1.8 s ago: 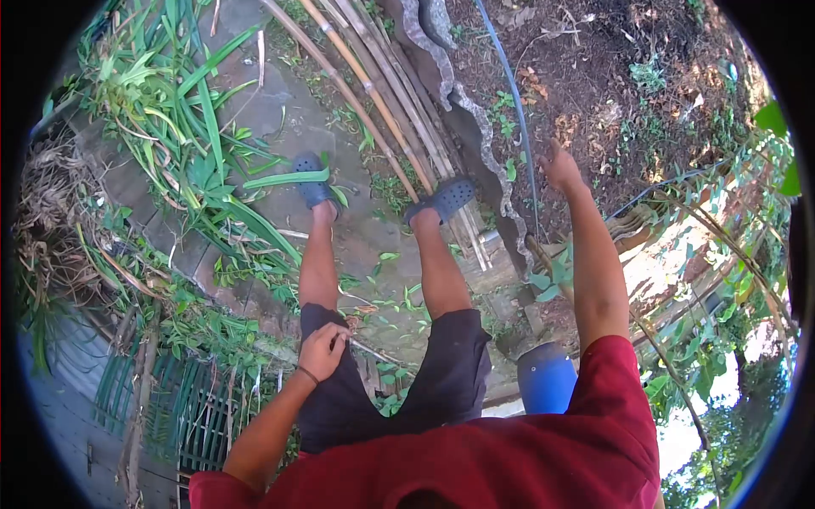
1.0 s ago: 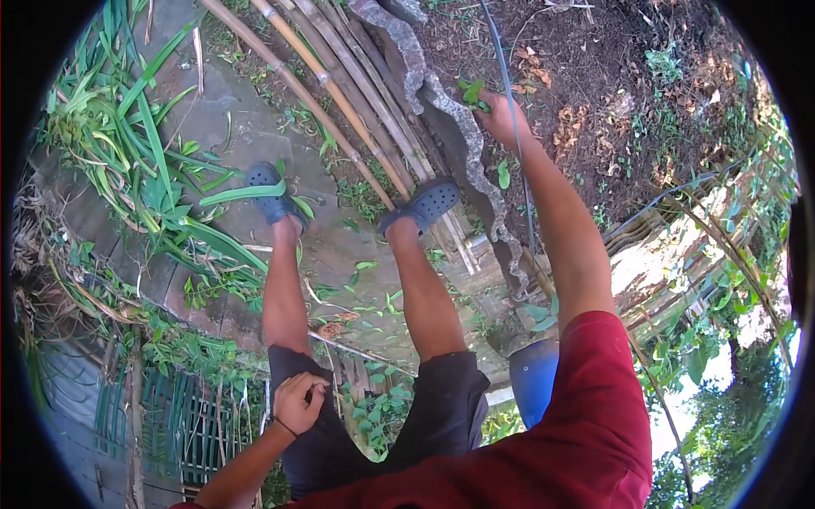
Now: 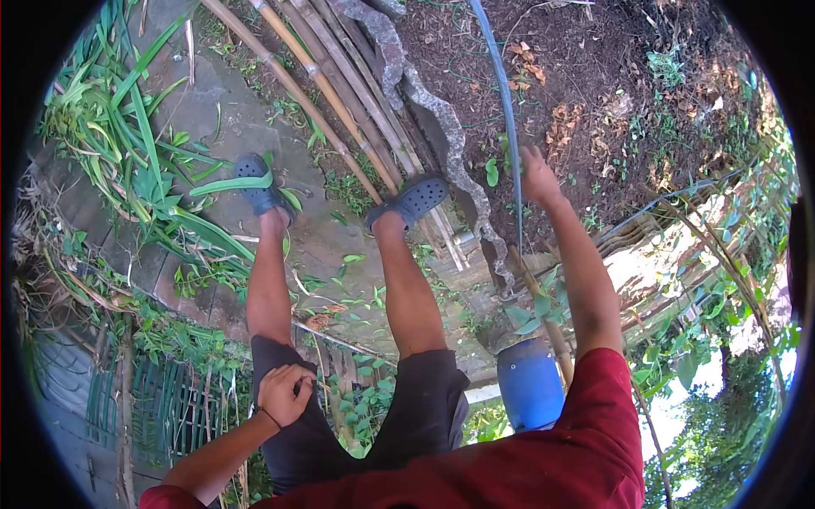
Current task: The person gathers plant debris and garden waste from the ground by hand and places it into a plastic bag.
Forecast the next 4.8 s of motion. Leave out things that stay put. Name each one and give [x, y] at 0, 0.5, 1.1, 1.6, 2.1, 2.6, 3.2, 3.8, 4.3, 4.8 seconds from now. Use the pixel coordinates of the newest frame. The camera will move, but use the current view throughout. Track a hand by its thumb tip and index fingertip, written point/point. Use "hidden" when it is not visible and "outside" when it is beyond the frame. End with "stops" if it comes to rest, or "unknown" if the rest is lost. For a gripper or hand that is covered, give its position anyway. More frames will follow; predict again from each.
small green weed clump: [508, 154] [476, 154] [485, 145] [486, 162] [558, 172] [556, 176] [567, 177] [528, 145] [490, 156] [622, 132]
right hand: [515, 174]/[518, 152] [493, 166]/[488, 157] [494, 171]/[498, 154] [498, 180]/[501, 177] [557, 190]/[565, 181] [556, 193]/[561, 185] [559, 188]/[570, 186] [524, 163]/[533, 153] [489, 169]/[496, 172] [597, 146]/[594, 151]

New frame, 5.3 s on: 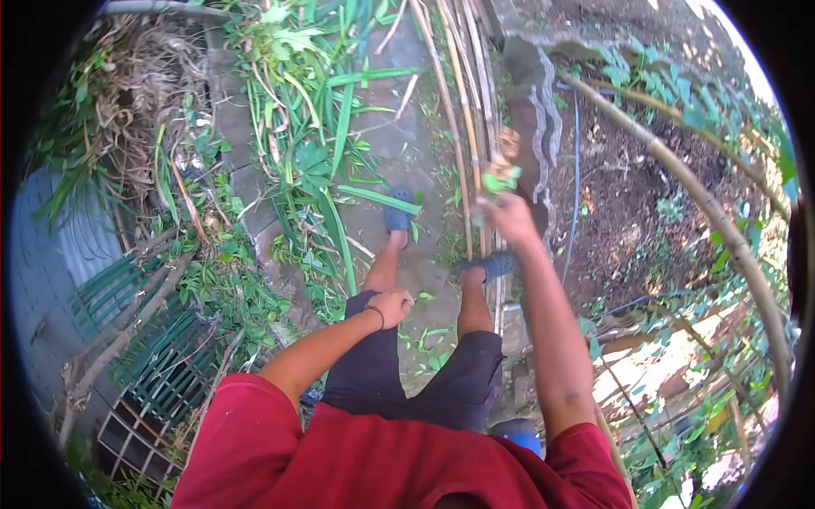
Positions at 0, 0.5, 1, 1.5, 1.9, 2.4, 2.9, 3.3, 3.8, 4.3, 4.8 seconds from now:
left hand: [407, 303]/[407, 303] [312, 290]/[317, 289] [179, 323]/[208, 311] unknown
right hand: [480, 203]/[482, 203] [390, 195]/[407, 171] [451, 384]/[466, 378] [415, 392]/[435, 381] [416, 425]/[430, 415] [439, 411]/[450, 403] [489, 383]/[495, 374] [530, 318]/[535, 310] [496, 244]/[510, 238] [450, 255]/[469, 248] [478, 237]/[493, 235]

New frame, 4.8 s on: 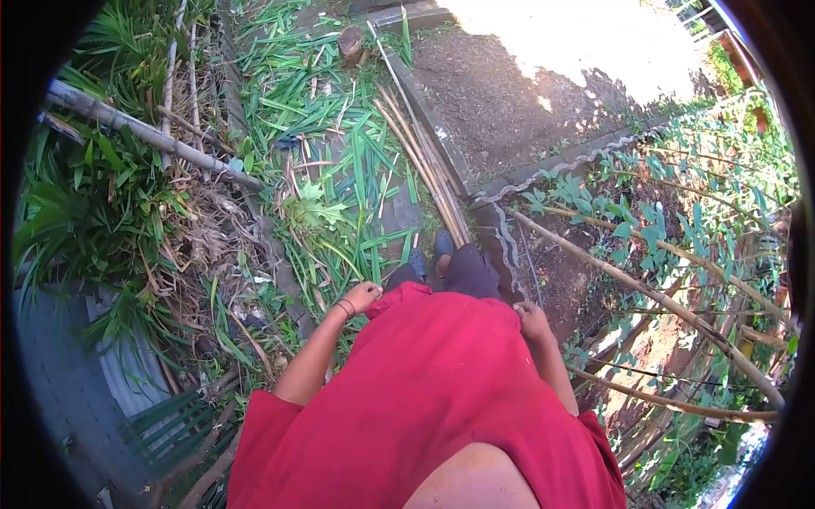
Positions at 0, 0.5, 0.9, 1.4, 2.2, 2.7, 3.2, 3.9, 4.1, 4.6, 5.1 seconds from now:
crumpled dark plastic bag: [288, 143] [288, 143] [288, 143] [288, 143] [288, 143] [288, 143] [288, 143] [288, 143] [284, 145] [282, 120] [240, 73]
long green leaf: hidden hidden hidden hidden hidden hidden hidden [279, 116] [279, 116] [270, 99] [249, 46]
left hand: [383, 287]/[381, 290] [391, 265]/[387, 266] [376, 285]/[373, 289] [375, 252]/[376, 256] [292, 231]/[298, 235] [267, 169]/[272, 176] [254, 116]/[253, 131] [290, 134]/[279, 155] [292, 139]/[280, 159] [281, 119]/[284, 124] [236, 76]/[240, 69]
right hand: [516, 306]/[517, 306] [517, 310]/[517, 313] [507, 276]/[506, 278] [516, 269]/[521, 269] [399, 125]/[406, 130] [402, 107]/[409, 112] [293, 77]/[300, 80] [311, 143]/[314, 148] [311, 144]/[314, 150] [308, 135]/[311, 143] [288, 72]/[292, 77]

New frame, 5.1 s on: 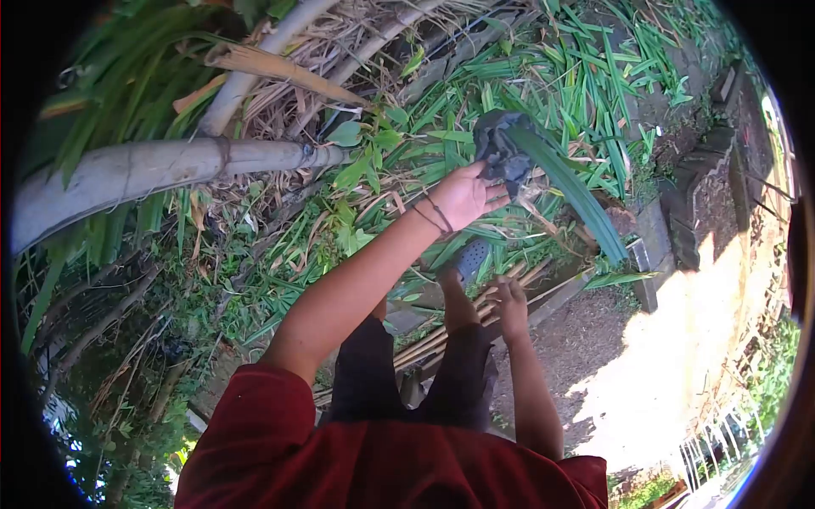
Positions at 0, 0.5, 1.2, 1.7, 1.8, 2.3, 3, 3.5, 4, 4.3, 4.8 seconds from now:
crumpled dark plastic bag: [503, 148] [484, 255] [263, 377] [244, 420] [238, 420] [188, 380] [235, 313] [258, 320] [238, 299] [220, 283] [212, 262]
long green leaf: [573, 191] [593, 324] hidden hidden hidden hidden hidden hidden hidden hidden hidden
crumpled tan scrap: hidden hidden hidden hidden hidden hidden hidden [214, 190] [152, 212] [167, 244] [199, 258]
left hand: [485, 158]/[506, 161] [452, 294]/[477, 295] [258, 410]/[273, 398] [249, 440]/[257, 429] [242, 441]/[249, 431] [181, 407]/[188, 392] [224, 322]/[230, 318] [245, 323]/[252, 319] [227, 305]/[231, 301] [207, 285]/[210, 280] [200, 262]/[203, 258]
right hand: [499, 278]/[492, 278] [547, 296]/[525, 270] [518, 388]/[551, 331] [223, 449]/[224, 430] [218, 444]/[221, 431] [169, 386]/[173, 378] [197, 226]/[202, 210] [211, 186]/[217, 183] [150, 209]/[156, 212] [167, 240]/[172, 243] [189, 262]/[196, 257]

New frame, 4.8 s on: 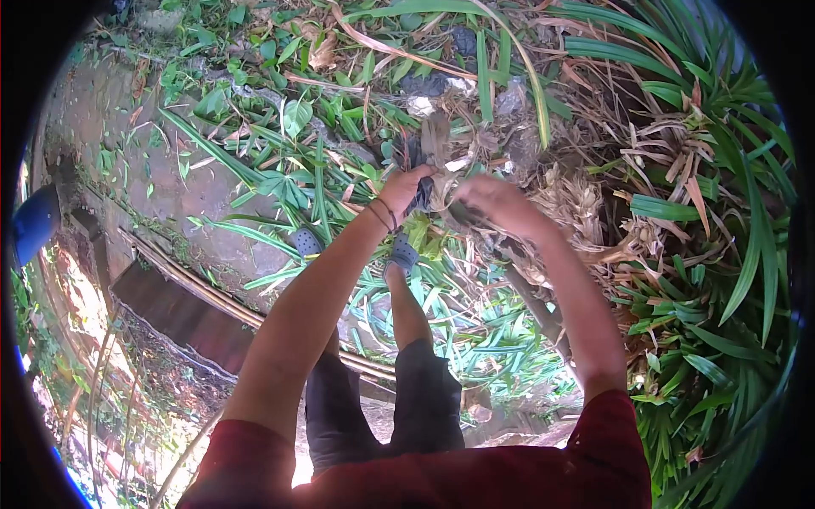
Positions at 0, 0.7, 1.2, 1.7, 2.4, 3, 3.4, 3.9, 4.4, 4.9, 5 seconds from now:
crumpled dark plastic bag: [415, 172] [362, 172] [370, 160] [331, 180] [324, 207] [322, 210] [326, 216] [345, 222] [325, 237] [332, 205] [333, 207]
crumpled tan scrap: [439, 159] [387, 176] [392, 168] [357, 198] [351, 224] [351, 229] [359, 235] [376, 247] [356, 257] [367, 231] [370, 231]
clear plastic scrap: [512, 99] [501, 117] [381, 125] [358, 165] [346, 189] [347, 191] [356, 198] [378, 204] [356, 218] [363, 185] [365, 187]
black plastic bag with handle: [424, 84] [424, 84] [424, 84] [424, 84] [417, 79] [459, 57] [498, 50] [477, 94] [478, 90] [498, 145] [502, 150]
left hand: [432, 166]/[440, 172] [377, 177]/[385, 177] [373, 139]/[391, 146] [351, 180]/[361, 183] [341, 209]/[350, 208] [340, 211]/[350, 212] [348, 218]/[360, 219] [367, 224]/[377, 224] [347, 238]/[358, 237] [355, 207]/[369, 215] [359, 212]/[371, 217]
right hand: [466, 188]/[466, 190] [524, 121]/[520, 119] [385, 147]/[383, 144] [415, 104]/[413, 99] [434, 68]/[432, 69] [507, 58]/[505, 61] [593, 66]/[589, 68] [480, 80]/[496, 85] [499, 88]/[501, 102] [524, 149]/[508, 150] [526, 159]/[510, 162]

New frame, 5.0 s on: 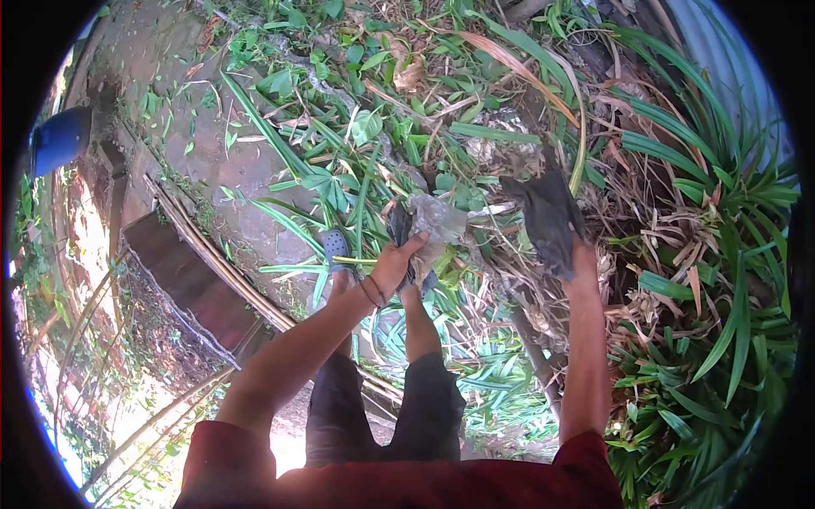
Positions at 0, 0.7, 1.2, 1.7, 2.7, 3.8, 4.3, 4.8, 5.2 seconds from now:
crumpled dark plastic bag: [400, 227] [412, 268] [460, 248] [392, 236] [333, 248] [289, 254] [300, 268] [303, 256] [312, 254]
crumpled tan scrap: [428, 256] [437, 298] hidden hidden hidden hidden hidden hidden hidden
clear plastic scrap: [438, 219] [454, 265] hidden hidden hidden hidden hidden hidden hidden
black plastic bag with handle: [550, 214] [647, 384] [501, 226] [443, 219] [367, 264] [325, 262] [331, 275] [337, 265] [347, 266]
left hand: [423, 237]/[430, 243] [438, 282]/[443, 287] [490, 277]/[490, 283] [415, 257]/[422, 265] [353, 276]/[365, 279] [315, 270]/[324, 269] [324, 284]/[332, 280] [328, 276]/[336, 272] [336, 276]/[344, 273]
right hand: [568, 227]/[554, 225] [650, 405]/[641, 394] [504, 290]/[513, 282] [411, 299]/[419, 276] [352, 262]/[371, 223] [416, 150]/[420, 141] [428, 124]/[433, 120] [474, 97]/[481, 98] [527, 108]/[530, 106]

